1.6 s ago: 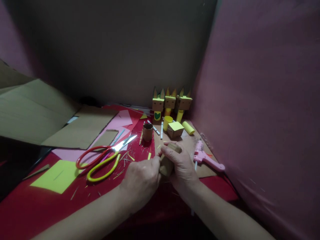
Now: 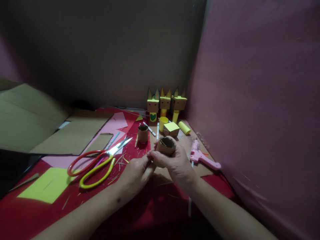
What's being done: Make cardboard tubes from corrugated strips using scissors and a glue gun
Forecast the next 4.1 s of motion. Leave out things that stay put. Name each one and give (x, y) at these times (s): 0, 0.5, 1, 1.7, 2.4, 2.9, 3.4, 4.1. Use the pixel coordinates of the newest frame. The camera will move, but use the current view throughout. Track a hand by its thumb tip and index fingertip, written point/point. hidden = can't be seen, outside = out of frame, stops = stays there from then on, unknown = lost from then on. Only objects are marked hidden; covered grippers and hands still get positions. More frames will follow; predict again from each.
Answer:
long brown cardboard tube: (166, 151) (161, 149) (157, 163) (142, 139) (147, 145) (145, 142) (146, 143) (150, 151)
left hand: (153, 162)/(155, 170) (117, 156)/(120, 150) (152, 157)/(149, 166) (134, 138)/(138, 145) (143, 148)/(148, 147) (140, 145)/(145, 151) (140, 148)/(143, 157) (145, 159)/(146, 163)
right hand: (151, 153)/(155, 146) (152, 154)/(151, 145) (150, 162)/(148, 163) (156, 142)/(159, 146) (154, 142)/(149, 147) (152, 145)/(150, 150) (155, 144)/(152, 146) (153, 163)/(154, 133)

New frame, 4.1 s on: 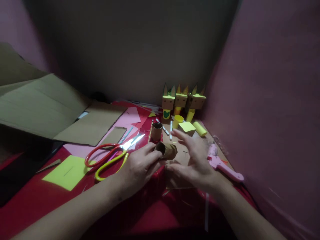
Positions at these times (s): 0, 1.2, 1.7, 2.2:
long brown cardboard tube: (166, 151) (171, 161) (180, 161) (184, 166)
red and yellow handled scissors: (116, 155) (116, 155) (120, 170) (124, 184)
left hand: (161, 159)/(162, 163) (155, 155)/(156, 144) unknown
right hand: (169, 165)/(172, 132) (166, 172)/(162, 158) (184, 171)/(166, 150) (185, 171)/(172, 162)

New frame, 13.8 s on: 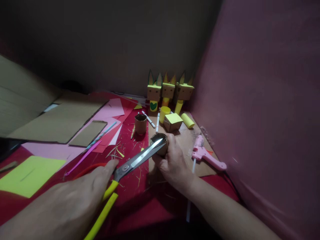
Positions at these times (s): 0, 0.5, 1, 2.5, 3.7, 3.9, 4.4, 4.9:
long brown cardboard tube: (159, 146) (160, 146) (162, 140) (143, 139) (149, 139) (149, 139) stops
right hand: (156, 153)/(157, 143) (154, 152)/(157, 142) (151, 147)/(155, 138) (156, 141)/(158, 141) (155, 144)/(158, 151) (157, 144)/(158, 151) (156, 146)/(157, 152) (151, 150)/(153, 132)

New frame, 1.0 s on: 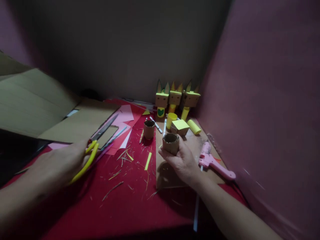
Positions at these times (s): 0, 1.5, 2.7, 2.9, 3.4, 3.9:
long brown cardboard tube: (170, 145) (153, 143) (158, 144) stops
left hand: (93, 148)/(87, 150) (152, 137)/(154, 141) (155, 141)/(160, 139) (156, 141)/(160, 139) (154, 141)/(160, 140) (152, 140)/(155, 138)
right hand: (160, 151)/(164, 143) (165, 146)/(166, 146) (163, 149)/(166, 156) (165, 149)/(166, 155) (164, 150)/(166, 156) (159, 155)/(162, 137)

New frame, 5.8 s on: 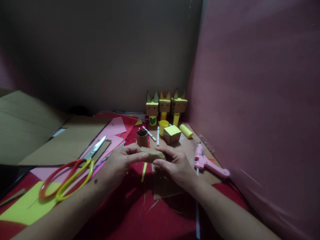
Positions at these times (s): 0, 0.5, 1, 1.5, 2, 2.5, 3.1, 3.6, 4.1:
long brown cardboard tube: (151, 155) (148, 157) (144, 158) (141, 159) hidden hidden hidden hidden hidden
rolled yellow paper: (186, 131) (183, 129) (182, 115) (161, 138) (147, 153) (150, 158) (152, 162) (151, 160) (152, 156)
left hand: (149, 153)/(148, 158) (146, 161)/(149, 163) (145, 159)/(149, 162) (145, 152)/(145, 143) (144, 155)/(146, 161) (148, 158)/(146, 170) (148, 160)/(144, 172) (149, 164)/(148, 174) (148, 158)/(147, 168)
right hand: (155, 162)/(153, 151) (181, 126)/(183, 124) (188, 114)/(177, 112) (164, 143)/(156, 134) (156, 154)/(145, 148) (155, 158)/(151, 158) (157, 157)/(155, 164) (157, 158)/(156, 165) (161, 150)/(159, 157)

